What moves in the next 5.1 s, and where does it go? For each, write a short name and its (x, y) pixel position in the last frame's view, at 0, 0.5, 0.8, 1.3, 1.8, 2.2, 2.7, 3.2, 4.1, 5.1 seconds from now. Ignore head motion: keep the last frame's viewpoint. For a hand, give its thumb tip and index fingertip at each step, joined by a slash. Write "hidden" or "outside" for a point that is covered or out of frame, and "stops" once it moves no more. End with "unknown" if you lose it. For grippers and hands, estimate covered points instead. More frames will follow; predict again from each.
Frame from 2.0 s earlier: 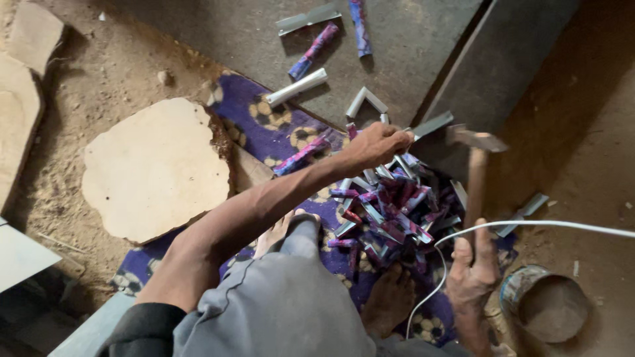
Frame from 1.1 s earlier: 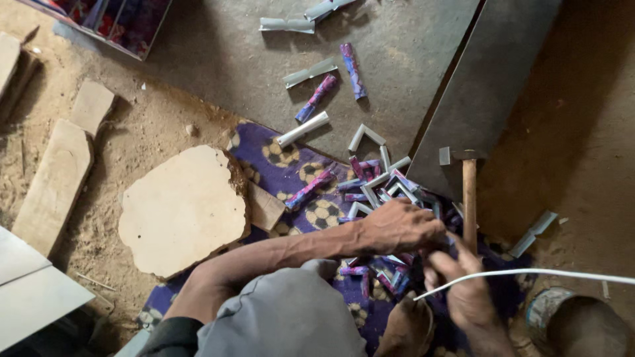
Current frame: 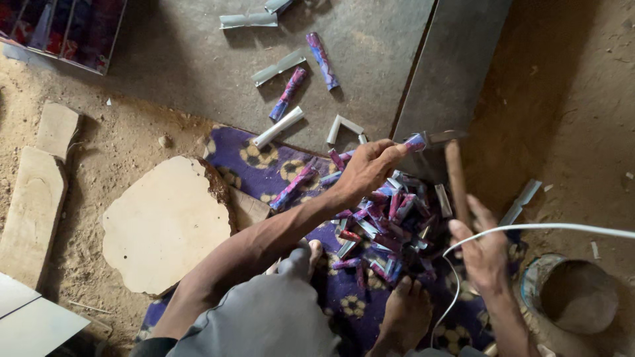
wooden-handled hammer: (457, 188) (498, 182) (480, 188) (476, 187) (474, 174) (457, 165) (487, 183) (473, 199) (479, 170) (448, 177)
purple patterned metal strip: (417, 144) (425, 147) (416, 149) (412, 149) (405, 151) (412, 151) (411, 151) (419, 129) (407, 134) (379, 165)
left hand: (402, 149)/(402, 164) (402, 154)/(408, 151) (401, 159)/(403, 153) (392, 155)/(395, 151) (392, 155)/(386, 154) (408, 156)/(392, 157) (401, 153)/(387, 157) (400, 138)/(398, 150) (395, 134)/(381, 150) (282, 134)/(273, 133)
right hand: (454, 223)/(471, 197) (497, 232)/(512, 209) (486, 236)/(498, 214) (479, 234)/(490, 210) (471, 219)/(486, 197) (475, 217)/(480, 190) (481, 231)/(493, 207) (475, 245)/(489, 220) (477, 213)/(485, 194) (508, 245)/(514, 232)

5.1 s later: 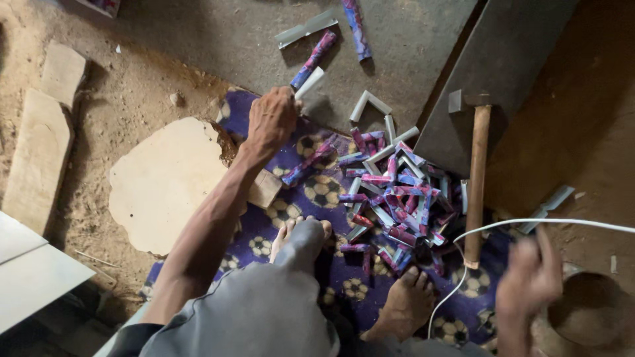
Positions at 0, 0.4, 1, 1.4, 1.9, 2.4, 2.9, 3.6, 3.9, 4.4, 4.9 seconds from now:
wooden-handled hammer: (477, 174) (477, 174) (477, 174) (477, 174) (477, 174) (474, 169) (543, 164) (498, 174) (500, 167) (484, 169) (482, 173)
silver metal strip: (302, 89) (347, 105) (361, 119) (365, 125) (376, 130) (406, 137) (426, 128) (427, 129) (428, 128) (420, 129) (428, 116)
left hand: (300, 103)/(290, 100) (327, 107)/(342, 103) (332, 114)/(353, 108) (343, 122)/(363, 116) (354, 126)/(374, 123) (390, 143)/(396, 140) (419, 136)/(411, 133) (422, 139)/(415, 134) (420, 138)/(411, 137) (421, 130)/(407, 150) (419, 133)/(417, 136)
right hand: (522, 246)/(530, 233) (437, 309)/(431, 301) (426, 325)/(421, 318) (436, 327)/(429, 320) (483, 312)/(476, 306) (461, 197)/(466, 195) (511, 215)/(538, 200) (498, 232)/(516, 208) (501, 226)/(517, 206) (484, 230)/(502, 208) (479, 224)/(490, 198)

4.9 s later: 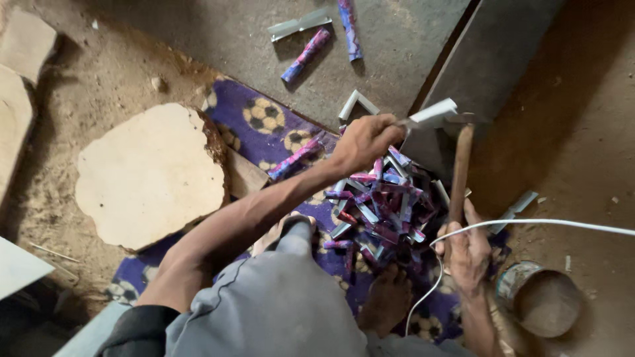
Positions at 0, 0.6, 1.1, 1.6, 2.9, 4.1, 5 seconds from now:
wooden-handled hammer: (459, 177) (461, 172) (461, 172) (451, 174) (458, 200) (479, 181) (483, 209)
silver metal strip: (415, 119) (429, 220) (456, 201) (410, 138) (422, 139) (419, 144) (419, 118)
left hand: (402, 136)/(400, 139) (414, 218)/(421, 205) (432, 221)/(447, 189) (405, 140)/(410, 149) (405, 151)/(405, 144) (405, 150)/(397, 150) (408, 121)/(392, 139)
right hand: (453, 225)/(463, 201) (426, 226)/(421, 207) (456, 206)/(459, 188) (436, 199)/(461, 177) (454, 246)/(470, 226) (466, 235)/(480, 212) (460, 252)/(482, 238)

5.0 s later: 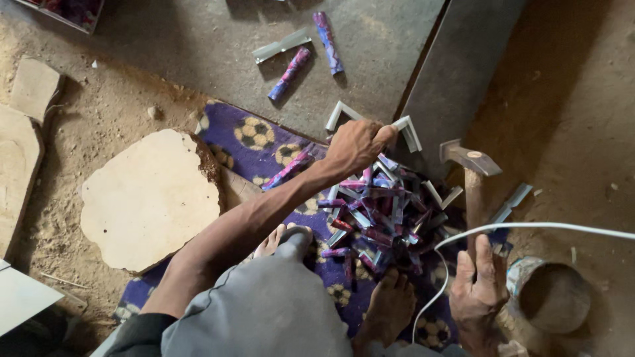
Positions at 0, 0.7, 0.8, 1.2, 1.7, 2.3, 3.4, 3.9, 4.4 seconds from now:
wooden-handled hammer: (474, 206) (466, 169) (452, 161) (467, 166) (481, 143) (446, 140) (473, 154) (449, 152) (472, 140)
silver metal strip: (406, 123) (407, 125) (406, 124) (406, 156) hidden hidden hidden hidden hidden
purple patterned metal strip: (288, 169) (288, 169) (288, 169) (288, 169) (293, 170) (281, 138) (392, 131) stops
left hand: (395, 127)/(383, 145) (394, 132)/(378, 149) (393, 133)/(377, 149) (387, 159)/(370, 168) (290, 182)/(278, 177) (275, 155)/(270, 153) (382, 138)/(375, 139) stops
right hand: (461, 252)/(480, 235) (463, 215)/(477, 194) (458, 210)/(468, 186) (469, 209)/(481, 177) (504, 179)/(505, 136) (455, 173)/(464, 137) (486, 184)/(490, 176) (470, 177)/(472, 173) (481, 168)/(486, 162)

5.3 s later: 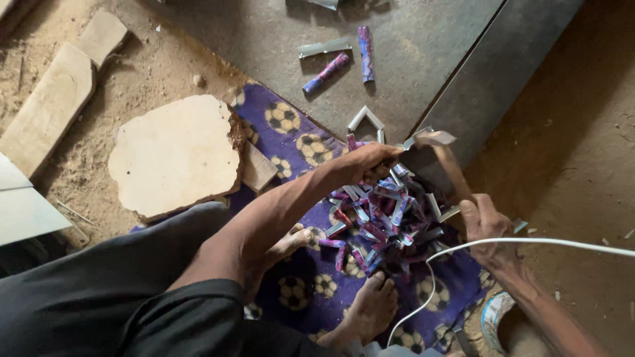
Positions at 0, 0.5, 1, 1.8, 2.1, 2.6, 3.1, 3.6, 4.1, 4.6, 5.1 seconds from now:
wooden-handled hammer: (456, 180) (453, 177) (457, 198) (457, 198) (457, 198) (477, 167) (476, 179) (532, 193) (465, 194) (451, 162) (478, 165)
purple patterned metal strip: (406, 145) (426, 130) (438, 154) (491, 170) (458, 161) (414, 142) (415, 147) stops
left hand: (400, 149)/(388, 164) (404, 141)/(404, 139) (420, 161)/(432, 145) (466, 203)/(477, 159) (447, 168)/(453, 174) (405, 142)/(401, 159) (406, 147)/(400, 165) (409, 152)/(408, 149) (411, 153)/(403, 157) (415, 150)/(399, 155) (411, 153)/(400, 156)
right hand: (468, 205)/(470, 203) (454, 186)/(453, 192) (433, 163)/(428, 156) (483, 172)/(475, 161) (473, 169)/(471, 149) (468, 199)/(485, 176) (484, 228)/(493, 196) (514, 243)/(534, 217) (465, 234)/(474, 208) (470, 210)/(475, 178) (478, 213)/(486, 184)

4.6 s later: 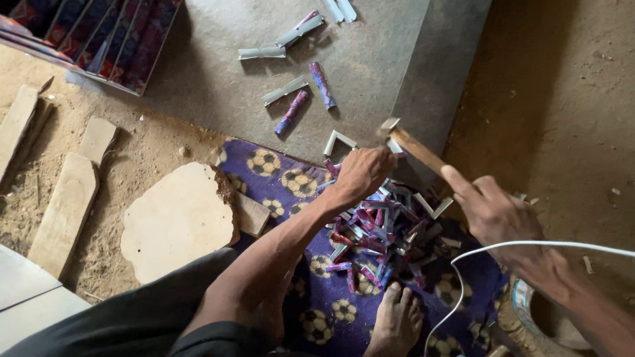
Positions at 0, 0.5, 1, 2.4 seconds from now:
wooden-handled hammer: (429, 159) (451, 156) (450, 185) (455, 162)
left hand: (396, 156)/(383, 164) (392, 160)/(384, 166) (390, 162)/(381, 166) (376, 153)/(372, 167)
right hand: (463, 198)/(456, 168) (469, 200)/(466, 171) (471, 223)/(469, 205) (467, 203)/(469, 179)

